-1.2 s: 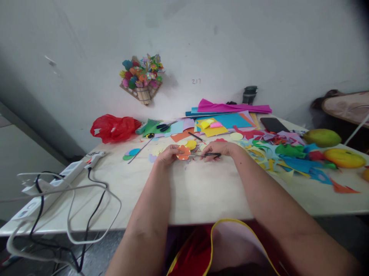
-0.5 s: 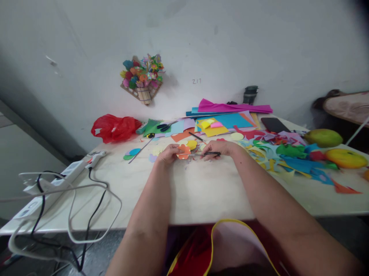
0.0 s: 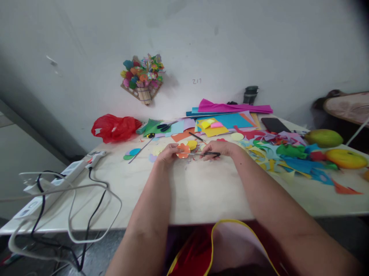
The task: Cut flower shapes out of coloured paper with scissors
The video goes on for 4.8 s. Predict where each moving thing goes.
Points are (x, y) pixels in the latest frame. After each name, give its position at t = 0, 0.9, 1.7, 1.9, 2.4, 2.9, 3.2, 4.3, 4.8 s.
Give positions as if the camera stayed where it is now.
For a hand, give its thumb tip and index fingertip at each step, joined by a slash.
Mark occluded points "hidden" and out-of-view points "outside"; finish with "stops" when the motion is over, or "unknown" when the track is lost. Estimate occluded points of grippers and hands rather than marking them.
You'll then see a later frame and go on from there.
orange paper flower: (183, 151) (178, 141) (179, 139) stops
black-handled scissors: (204, 154) (203, 150) (195, 148) (194, 148) (193, 148) stops
left hand: (184, 152)/(183, 150) (177, 141)/(175, 141) (180, 138)/(177, 141) stops
right hand: (202, 162)/(200, 160) (201, 157)/(204, 157) (189, 151)/(196, 154) (188, 149)/(195, 153) (187, 150)/(193, 152) stops

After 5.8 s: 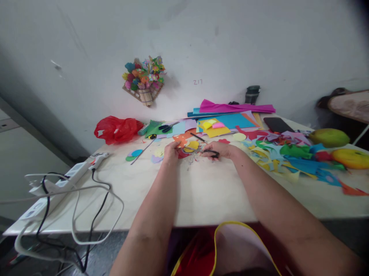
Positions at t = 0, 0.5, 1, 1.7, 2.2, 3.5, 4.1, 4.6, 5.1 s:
orange paper flower: (180, 142) (184, 150) (184, 150) (184, 150) (184, 149) (181, 142) (181, 141) (190, 141) (191, 141)
black-handled scissors: (202, 152) (202, 152) (201, 153) (201, 153) (200, 152) (201, 152) (202, 143) (200, 137) (200, 137)
left hand: (180, 142)/(179, 140) (185, 145)/(183, 144) (186, 146)/(182, 145) (185, 146)/(182, 145) (185, 145)/(182, 145) (181, 142)/(179, 141) (181, 141)/(179, 140) (191, 140)/(187, 142) (192, 141)/(188, 143)
right hand: (199, 156)/(203, 157) (199, 158)/(203, 159) (199, 159)/(201, 159) (198, 159)/(202, 160) (196, 158)/(201, 159) (197, 159)/(200, 159) (197, 149)/(200, 147) (193, 145)/(196, 139) (194, 145)/(197, 138)

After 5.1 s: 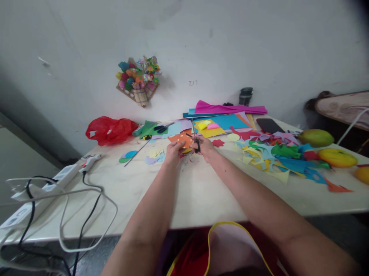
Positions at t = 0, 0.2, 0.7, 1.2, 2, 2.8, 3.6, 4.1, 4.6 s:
orange paper flower: (186, 142) (186, 142) (184, 143) (187, 145) (187, 146) (185, 147) (185, 148) stops
black-handled scissors: (195, 138) (195, 138) (199, 137) (200, 137) (202, 138) (200, 146) (200, 148) stops
left hand: (187, 142)/(183, 144) (186, 141)/(184, 143) (187, 143)/(184, 144) (189, 145)/(187, 145) (187, 144)/(185, 144) (186, 147)/(184, 145) (186, 148)/(186, 146) stops
right hand: (189, 146)/(191, 139) (190, 146)/(192, 139) (194, 144)/(196, 138) (194, 144)/(194, 138) (196, 144)/(198, 139) (199, 150)/(202, 152) (201, 154)/(202, 154) stops

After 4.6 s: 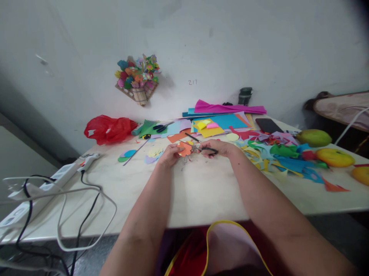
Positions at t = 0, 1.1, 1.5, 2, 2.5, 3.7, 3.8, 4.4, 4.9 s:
orange paper flower: (184, 150) (184, 144) (183, 142) (183, 140) (182, 140) (187, 147) (189, 148) (191, 150) (187, 145)
black-handled scissors: (200, 150) (197, 145) (194, 143) (193, 142) (191, 142) (200, 134) stops
left hand: (185, 149)/(185, 147) (185, 144)/(183, 143) (185, 141)/(182, 142) (184, 139)/(180, 144) (184, 139)/(180, 145) (187, 146)/(186, 146) (189, 148)/(187, 148) (191, 150)/(190, 150) (190, 144)/(188, 144)
right hand: (200, 156)/(199, 154) (194, 150)/(196, 150) (190, 145)/(195, 148) (186, 143)/(192, 147) (184, 145)/(190, 147) (192, 139)/(196, 136) (192, 140)/(196, 137) (193, 144)/(194, 137) (192, 141)/(195, 135)

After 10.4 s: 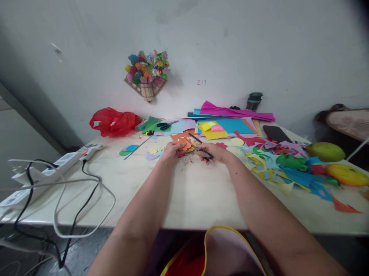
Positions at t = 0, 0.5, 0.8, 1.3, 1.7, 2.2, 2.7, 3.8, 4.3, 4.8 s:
right hand: (194, 154)/(197, 155) (195, 153)/(196, 155) (194, 152)/(197, 155) (194, 151)/(197, 153) (192, 149)/(198, 152) (193, 149)/(197, 152) (193, 148)/(198, 152) (189, 144)/(195, 150) stops

